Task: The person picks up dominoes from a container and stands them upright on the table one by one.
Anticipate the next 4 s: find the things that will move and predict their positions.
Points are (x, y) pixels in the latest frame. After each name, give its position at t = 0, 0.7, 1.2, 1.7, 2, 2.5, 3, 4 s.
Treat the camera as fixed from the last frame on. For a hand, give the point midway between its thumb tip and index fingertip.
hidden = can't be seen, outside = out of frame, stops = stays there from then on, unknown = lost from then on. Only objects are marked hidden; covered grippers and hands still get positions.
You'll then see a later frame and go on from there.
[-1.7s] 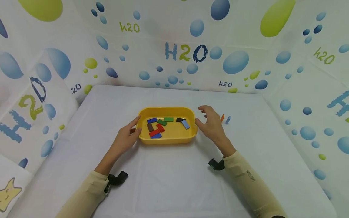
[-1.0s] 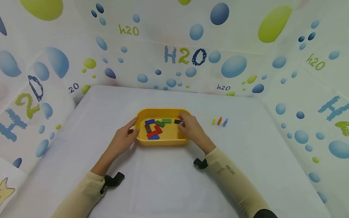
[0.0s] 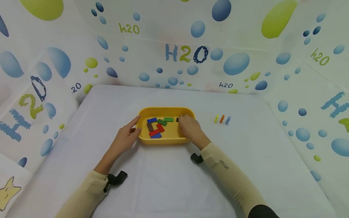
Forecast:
light blue domino: hidden (179, 124) (179, 123) (180, 122) (180, 120) (185, 117) (191, 115) (216, 110)
right hand: (178, 124) (175, 123) (174, 124) (174, 123) (174, 120) (179, 116) (185, 115) (211, 110)

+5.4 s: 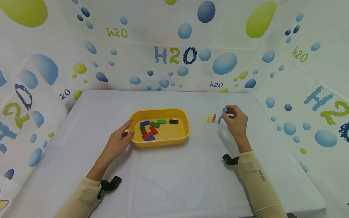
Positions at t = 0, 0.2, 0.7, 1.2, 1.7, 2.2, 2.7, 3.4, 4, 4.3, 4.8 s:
light blue domino: (225, 110) (226, 110) (226, 112) (226, 115) (224, 118) stops
right hand: (220, 110) (222, 110) (222, 112) (222, 114) (220, 116) (220, 117) (220, 118) (222, 115) (218, 110) (208, 109) (191, 110)

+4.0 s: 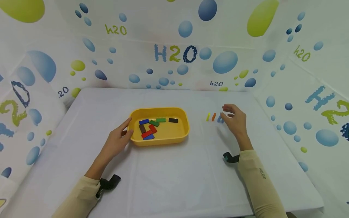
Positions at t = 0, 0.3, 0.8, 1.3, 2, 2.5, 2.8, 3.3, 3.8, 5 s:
right hand: (218, 109) (209, 108) (191, 109) (179, 111) (165, 123) (168, 127) (167, 126) (167, 122) stops

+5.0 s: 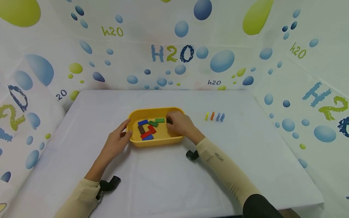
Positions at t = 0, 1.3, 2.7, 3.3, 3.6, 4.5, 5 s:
black domino: (170, 121) (178, 114) (199, 116) (204, 118) (205, 120) (206, 123) (205, 123)
right hand: (163, 122) (171, 115) (193, 117) (198, 118) (200, 119) stops

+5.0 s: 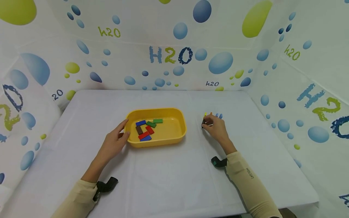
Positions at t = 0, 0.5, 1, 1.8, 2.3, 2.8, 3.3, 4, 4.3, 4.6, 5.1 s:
right hand: (199, 122) (199, 122) (200, 120) (187, 114) (172, 115) (160, 121) (155, 124) stops

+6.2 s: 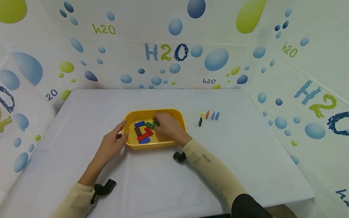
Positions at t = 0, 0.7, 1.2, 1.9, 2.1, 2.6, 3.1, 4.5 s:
green domino: (156, 123) (155, 119) (161, 120) (172, 118) (176, 117) (186, 116) (194, 114) (207, 114)
right hand: (150, 124) (150, 121) (155, 121) (166, 119) (171, 118) (181, 117) (188, 115) (201, 114)

